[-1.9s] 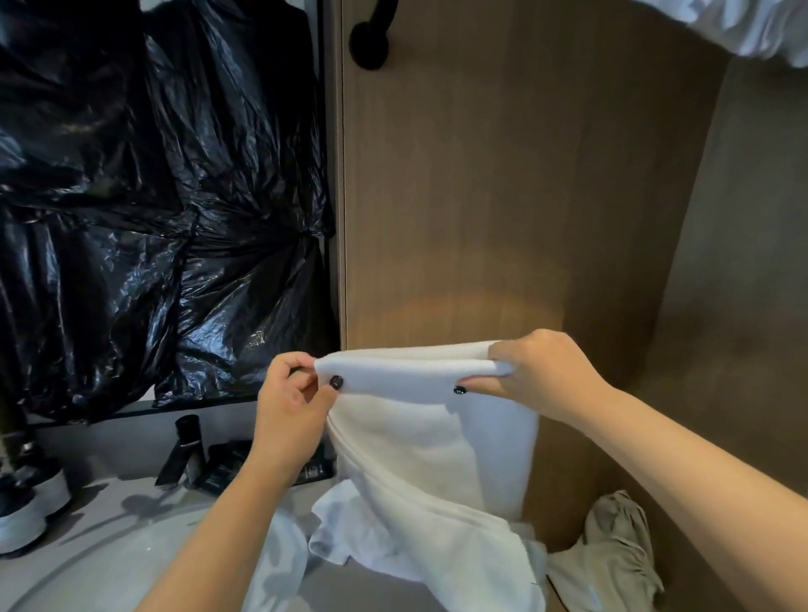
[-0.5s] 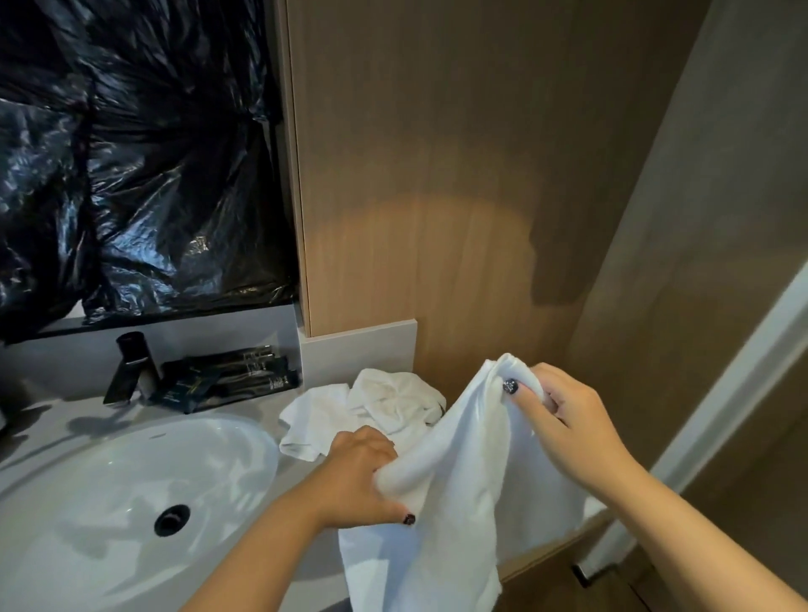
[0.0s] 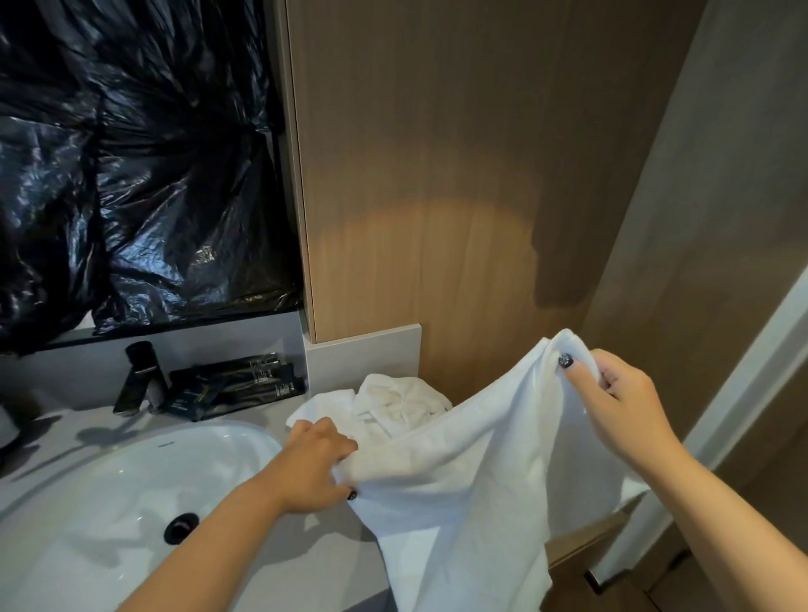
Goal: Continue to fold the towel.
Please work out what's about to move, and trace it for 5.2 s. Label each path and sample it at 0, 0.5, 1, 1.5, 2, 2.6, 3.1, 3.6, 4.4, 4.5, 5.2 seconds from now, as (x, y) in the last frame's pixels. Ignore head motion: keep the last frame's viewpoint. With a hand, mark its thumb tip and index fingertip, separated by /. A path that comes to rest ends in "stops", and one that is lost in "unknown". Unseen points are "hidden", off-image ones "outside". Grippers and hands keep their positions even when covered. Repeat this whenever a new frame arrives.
white towel: (486, 486) (452, 471) (408, 510) (401, 517) (401, 515) (397, 513) (395, 508) (396, 506) (406, 495) (404, 487) (407, 487)
left hand: (354, 483)/(346, 467) (319, 435)/(311, 424) (297, 470)/(287, 484) (325, 519)/(337, 527) (329, 503)/(353, 513) (322, 564)/(325, 585) (317, 600)/(303, 597) outside/(359, 560) (294, 503)/(296, 503) (305, 483)/(312, 486) (289, 448)/(303, 464)
right hand: (565, 358)/(569, 390) (571, 357)/(589, 388) (483, 427)/(488, 440) (469, 472)/(475, 446) (445, 495)/(456, 454) (447, 489)/(443, 460) (435, 503)/(438, 455) (428, 492)/(437, 455) (435, 509)/(444, 459) (434, 507)/(443, 461) (492, 433)/(493, 444)

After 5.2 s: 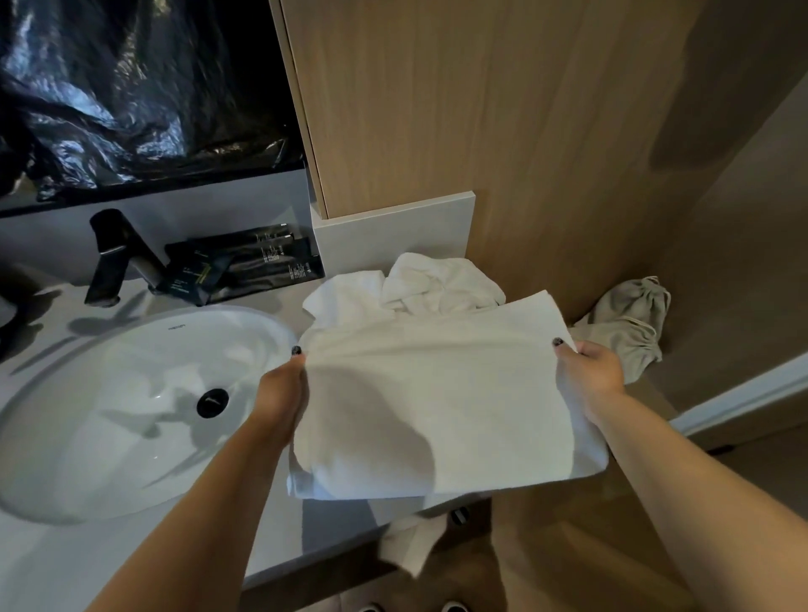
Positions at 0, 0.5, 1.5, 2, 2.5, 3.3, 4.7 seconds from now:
white towel: (442, 404) (437, 404) (449, 427) stops
left hand: (302, 351)/(319, 369) (327, 476)/(297, 474) (307, 483)/(299, 490) (343, 473)/(327, 431) (400, 404)/(381, 356) (399, 407)/(377, 358) (347, 510)/(355, 495)
right hand: (557, 346)/(557, 362) (572, 418)/(571, 421) (591, 431)/(591, 447) (574, 433)/(587, 410) (441, 416)/(438, 370) (491, 399)/(507, 350) (601, 468)/(574, 446)

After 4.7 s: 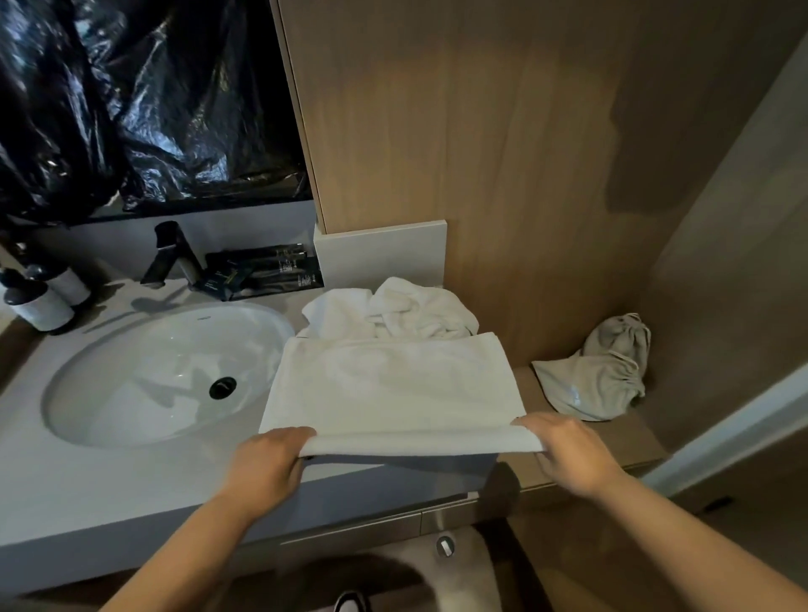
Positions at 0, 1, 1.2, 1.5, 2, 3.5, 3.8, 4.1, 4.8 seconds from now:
white towel: (398, 397) (404, 375) (402, 353) (396, 358) (398, 351) (416, 303) (522, 283) (647, 289) (703, 165)
left hand: (306, 452)/(315, 445) (312, 368)/(294, 365) (307, 335)/(294, 335) (309, 332)/(287, 340) (389, 334)/(385, 306) (440, 284)/(445, 273) (526, 252)/(520, 230) (616, 228)/(584, 205) outside
right hand: (528, 448)/(507, 428) (512, 358)/(512, 370) (516, 337)/(514, 339) (496, 335)/(498, 351) (432, 344)/(427, 317) (477, 238)/(494, 234) (559, 190)/(572, 168) outside/(717, 89) outside

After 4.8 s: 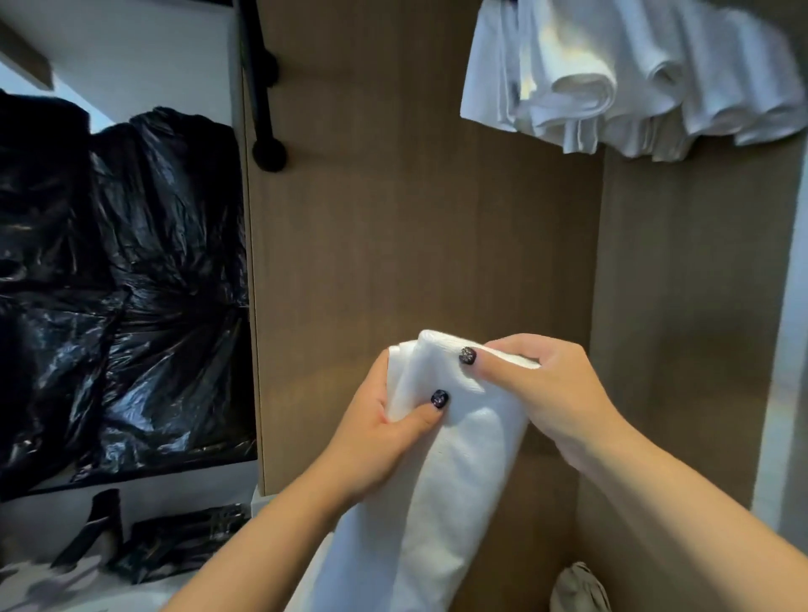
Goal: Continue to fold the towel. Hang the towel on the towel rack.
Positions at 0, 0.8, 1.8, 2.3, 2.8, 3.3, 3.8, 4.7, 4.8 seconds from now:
white towel: (423, 486) (413, 229) (453, 30) (439, 60) (462, 49) (435, 26) (426, 16) (449, 9) (450, 13)
left hand: (443, 401)/(433, 359) (392, 24)/(387, 54) (449, 70)/(417, 44) (410, 25)/(413, 35) (414, 8)/(402, 16) (424, 53)/(431, 60) (425, 76)/(424, 63) outside/(449, 24) outside/(456, 31)
right hand: (466, 355)/(468, 354) (417, 163)/(434, 162) outside unknown

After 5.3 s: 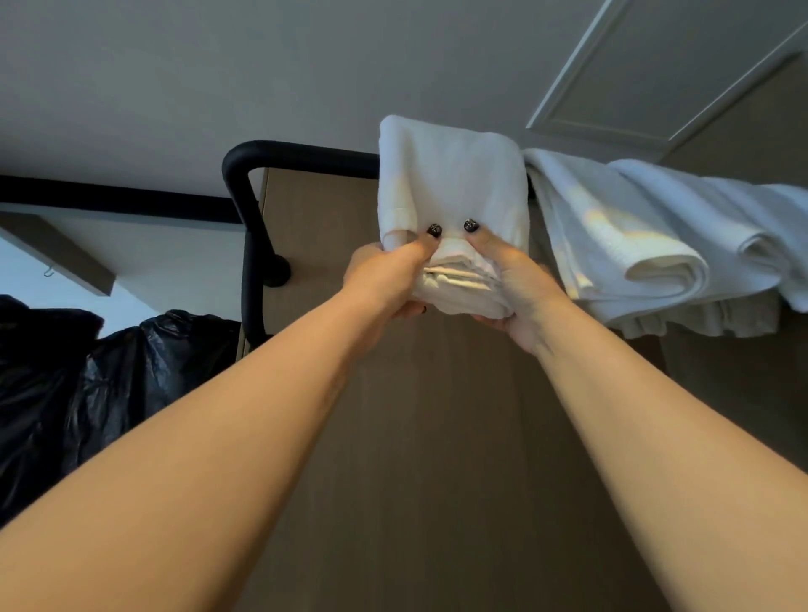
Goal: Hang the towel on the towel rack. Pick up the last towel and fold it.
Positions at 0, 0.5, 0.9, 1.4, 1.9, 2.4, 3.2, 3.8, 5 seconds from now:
white towel: (452, 208) (457, 188) (441, 223) (441, 223) hidden hidden hidden hidden hidden
left hand: (431, 235)/(420, 256) (453, 199)/(408, 245) (389, 302)/(335, 296) outside outside outside outside outside unknown
right hand: (461, 227)/(456, 253) (498, 197)/(477, 227) (531, 258)/(541, 294) outside outside outside outside unknown

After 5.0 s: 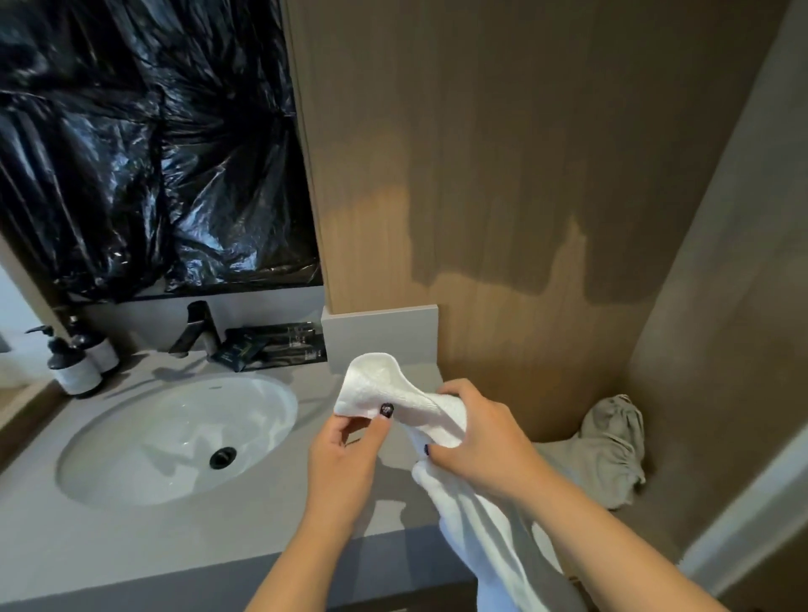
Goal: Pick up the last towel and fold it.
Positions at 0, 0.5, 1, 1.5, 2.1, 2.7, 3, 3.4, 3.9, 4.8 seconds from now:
white towel: (461, 492) outside outside outside outside (369, 604) outside outside outside outside
left hand: (383, 412)/(384, 406) (176, 522)/(192, 501) (155, 497)/(154, 529) (224, 463)/(229, 487) (281, 469)/(284, 456) (299, 468)/(301, 494) (322, 510)/(337, 471) (371, 578)/(350, 590) (300, 501)/(293, 485) (350, 520)/(339, 550)
right hand: (426, 446)/(434, 390) (237, 550)/(244, 496) (199, 582)/(196, 546) (309, 539)/(321, 582) (383, 442)/(429, 506) (394, 465)/(441, 529) (381, 467)/(432, 511) (352, 462)/(411, 505) (426, 465)/(483, 510) (341, 484)/(397, 520)

